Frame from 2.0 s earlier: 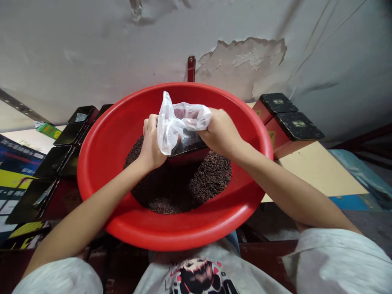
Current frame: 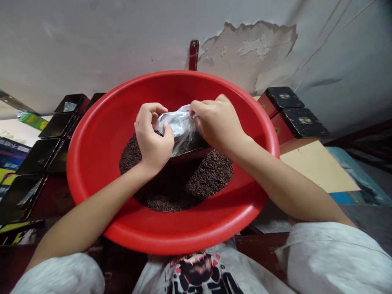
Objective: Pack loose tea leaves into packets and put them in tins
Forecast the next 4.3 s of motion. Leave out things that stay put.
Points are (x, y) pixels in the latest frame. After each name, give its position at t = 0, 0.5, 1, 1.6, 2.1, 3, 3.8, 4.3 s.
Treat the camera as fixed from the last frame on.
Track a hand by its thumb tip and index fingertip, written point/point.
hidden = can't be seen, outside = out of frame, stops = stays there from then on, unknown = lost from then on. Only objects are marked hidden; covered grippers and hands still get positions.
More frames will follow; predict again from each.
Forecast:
red rectangular tea tin: (188, 153) (190, 147) (187, 145) (187, 147) (185, 134) (189, 139) (187, 124) (227, 89)
clear plastic bag of tea: (179, 127) (183, 129) (186, 133) (185, 135) (183, 120) (188, 124) (186, 102) (236, 65)
left hand: (166, 119)/(168, 109) (191, 161)/(188, 128) (187, 158)/(187, 135) (185, 156)/(178, 129) (189, 146)/(177, 130) (193, 143)/(182, 124) (140, 93)/(141, 92) (179, 120)/(173, 118)
right hand: (196, 112)/(190, 120) (198, 125)/(198, 134) (187, 164)/(183, 124) (194, 143)/(187, 122) (182, 145)/(186, 125) (194, 126)/(190, 106) (190, 122)/(199, 81) (232, 86)/(265, 54)

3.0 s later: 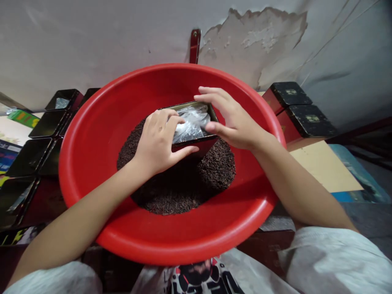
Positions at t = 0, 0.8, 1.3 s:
red rectangular tea tin: (191, 140) (188, 124) (234, 85)
clear plastic bag of tea: (190, 124) (187, 99) (244, 57)
left hand: (195, 145)/(183, 123) (136, 89)/(137, 88) (179, 118)/(173, 115)
right hand: (197, 127)/(192, 104) (192, 120)/(202, 75) (240, 81)/(277, 44)

